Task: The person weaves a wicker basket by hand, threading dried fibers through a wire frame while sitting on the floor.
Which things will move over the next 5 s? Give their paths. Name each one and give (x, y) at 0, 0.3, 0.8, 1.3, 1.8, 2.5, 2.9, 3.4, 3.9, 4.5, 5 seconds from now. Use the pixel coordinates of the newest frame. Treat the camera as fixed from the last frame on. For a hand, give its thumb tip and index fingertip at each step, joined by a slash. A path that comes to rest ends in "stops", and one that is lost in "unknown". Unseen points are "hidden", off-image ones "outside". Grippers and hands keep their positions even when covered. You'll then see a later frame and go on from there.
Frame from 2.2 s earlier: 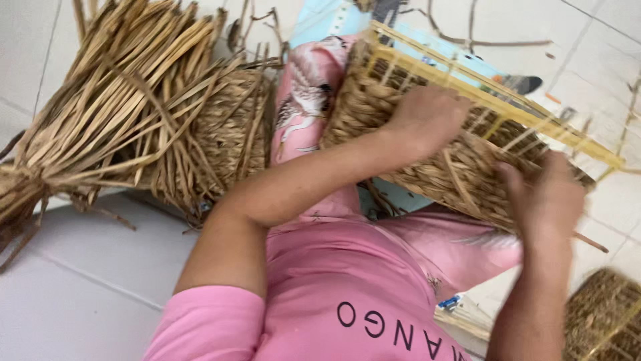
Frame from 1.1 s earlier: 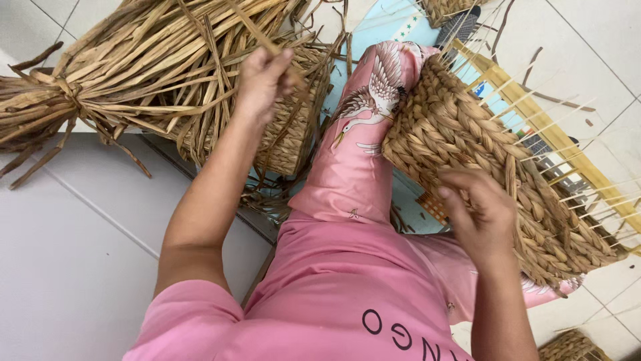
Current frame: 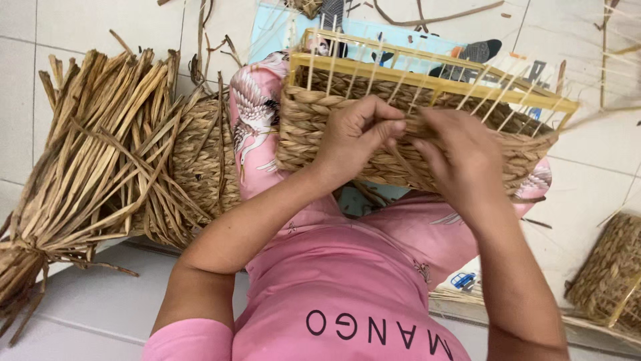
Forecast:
dried fiber strand: (411, 132) (405, 121) (469, 138) (501, 148) (498, 103) (433, 134) (500, 184) (507, 103) (515, 69) (410, 61) (395, 68)
left hand: (400, 124)/(399, 123) (381, 107)/(385, 86) (382, 120)/(379, 123) (397, 122)/(397, 117) (402, 114)/(403, 109) (411, 112)/(402, 115) (418, 115)/(416, 108) (422, 118)/(418, 111) (414, 120)/(419, 114) (403, 117)/(408, 117) (419, 114)/(417, 113)
right hand: (422, 142)/(431, 116) (414, 134)/(414, 122) (387, 121)/(391, 115) (437, 137)/(444, 141) (418, 115)/(414, 112) (446, 143)/(453, 138) (429, 156)/(444, 149) (443, 137)/(449, 127) (450, 103)/(455, 95) (431, 108)/(430, 106) (445, 117)/(456, 110)

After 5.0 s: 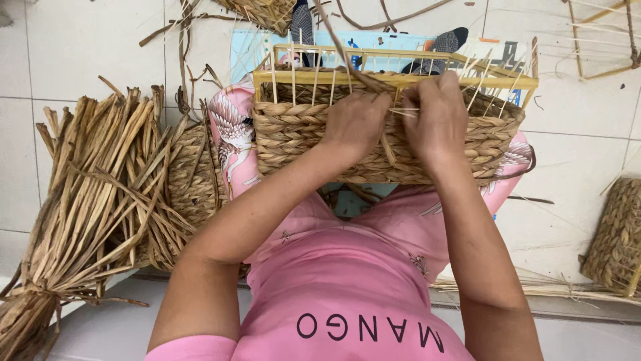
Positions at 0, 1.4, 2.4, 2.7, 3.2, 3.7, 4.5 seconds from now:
woven basket with yellow wire frame: (389, 120) (386, 121) (380, 123) (377, 122) (381, 119) (368, 108) (383, 108)
dried fiber strand: (353, 68) (465, 101) (465, 109) (480, 80) (407, 158) (413, 160) (413, 160)
left hand: (382, 109)/(380, 108) (395, 117)/(400, 108) (398, 122)/(406, 104) (408, 98)/(406, 96) (411, 106)/(408, 107) (391, 103)/(387, 97) (216, 193)/(214, 194)
right hand: (409, 106)/(416, 98) (494, 122)/(511, 92) (486, 101)/(486, 102) (426, 113)/(429, 107) (430, 131)/(419, 127) (428, 121)/(436, 123) (438, 128)/(446, 126)

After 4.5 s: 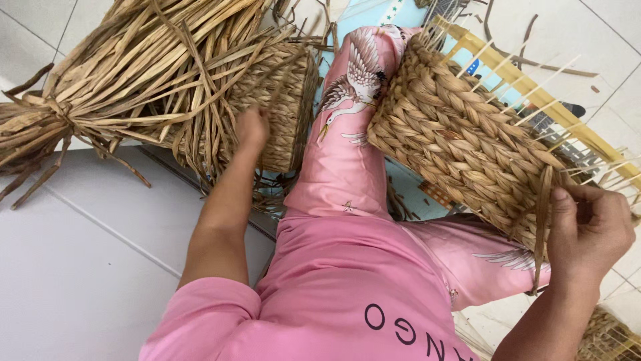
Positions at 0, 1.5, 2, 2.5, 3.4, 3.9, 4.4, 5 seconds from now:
woven basket with yellow wire frame: (496, 145) (503, 151) (503, 151) (486, 150) (482, 152) (468, 147) (479, 146) (469, 142)
dried fiber strand: (275, 90) (505, 180) (605, 220) (578, 211) (613, 230) (579, 222) (628, 185) (622, 212)
left hand: (267, 121)/(263, 120) (416, 154)/(423, 143) (458, 151)/(460, 143) (555, 190)/(545, 188) (572, 155)/(605, 152) (535, 167)/(545, 163) (550, 171)/(552, 163) (553, 166)/(554, 163)
right hand: (561, 199)/(570, 202) (626, 223)/(612, 228) outside (565, 210)/(574, 205) (549, 199)/(567, 200) (527, 213)/(535, 209) (594, 204)/(606, 200) (582, 201)/(573, 190)

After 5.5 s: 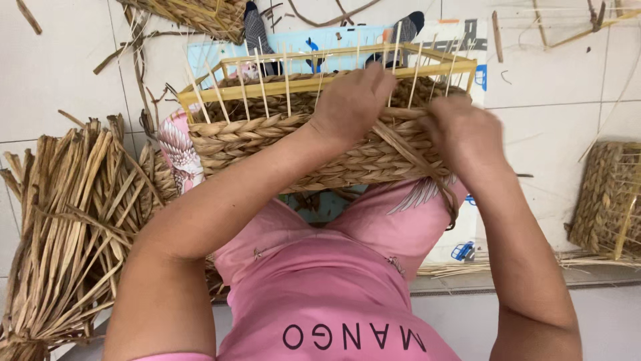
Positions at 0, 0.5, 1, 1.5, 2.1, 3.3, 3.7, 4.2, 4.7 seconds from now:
woven basket with yellow wire frame: (329, 122) (324, 125) (325, 122) (323, 122) (319, 124) (321, 123) (315, 123) (315, 125) (318, 121)
dried fiber strand: (416, 155) (504, 92) (450, 57) (439, 103) (422, 110) (434, 108) (436, 112) (493, 82) (472, 109)
left hand: (374, 88)/(377, 79) (391, 113)/(389, 102) (386, 109)/(381, 102) (390, 108)/(389, 105) (400, 103)/(403, 92) (399, 103)/(404, 100) (428, 95)/(426, 91) (427, 104)/(421, 98) (432, 100)/(432, 98)
right hand: (417, 120)/(429, 116) (433, 90)/(424, 74) (408, 102)/(397, 102) (427, 109)/(453, 67) (417, 136)/(426, 124) (441, 117)/(444, 108) (435, 136)/(446, 129) (438, 108)/(438, 101) (467, 116)/(453, 110)

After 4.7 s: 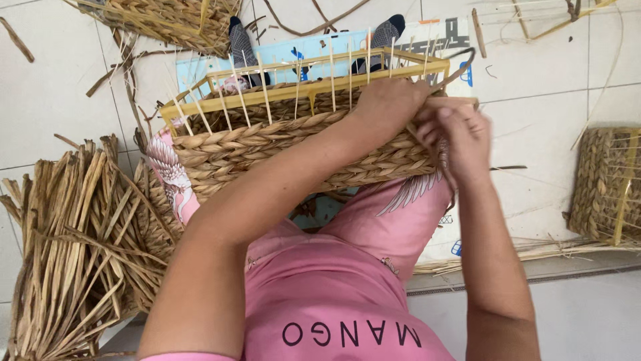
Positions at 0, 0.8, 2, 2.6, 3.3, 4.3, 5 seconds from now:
dried fiber strand: (451, 102) (430, 118) (444, 138) (447, 102) (461, 82) (420, 26) (401, 72)
left hand: (411, 97)/(412, 96) (405, 92)/(409, 84) (419, 96)/(425, 90) (430, 89)/(426, 86) (431, 96)/(426, 91) (417, 104)/(418, 99) (418, 107)/(421, 97)
right hand: (446, 110)/(433, 105) (429, 133)/(432, 126) (450, 100)/(458, 88) (452, 114)/(461, 110) (439, 110)/(448, 100) (433, 86)/(429, 81) (446, 85)/(441, 73)

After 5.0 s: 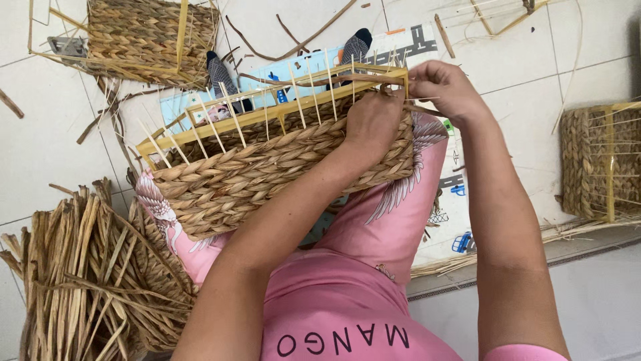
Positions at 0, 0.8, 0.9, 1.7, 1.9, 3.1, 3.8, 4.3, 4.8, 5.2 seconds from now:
woven basket with yellow wire frame: (280, 146) (281, 142) (284, 142) (284, 143) (282, 140) (278, 140) (282, 131) (284, 129) (286, 140) (293, 139)
dried fiber strand: (371, 78) (454, 64) (453, 64) (450, 81) (437, 80) (428, 203) (421, 194) (430, 202) (419, 188) (419, 188)
left hand: (391, 110)/(393, 100) (392, 109)/(398, 96) (392, 109)/(399, 95) (392, 98)/(408, 89) (398, 100)/(400, 89) (384, 102)/(390, 90) (396, 79)/(394, 72) (404, 96)/(401, 80) (326, 179)/(325, 177) (157, 142)/(157, 141)
right hand: (416, 85)/(410, 74) (476, 58)/(472, 60) (485, 56)/(478, 63) (494, 69)/(461, 92) (467, 64)/(437, 77) (420, 83)/(415, 80) (416, 58)/(399, 74) (415, 75)/(409, 82) (413, 68)/(410, 80) (409, 97)/(417, 76)

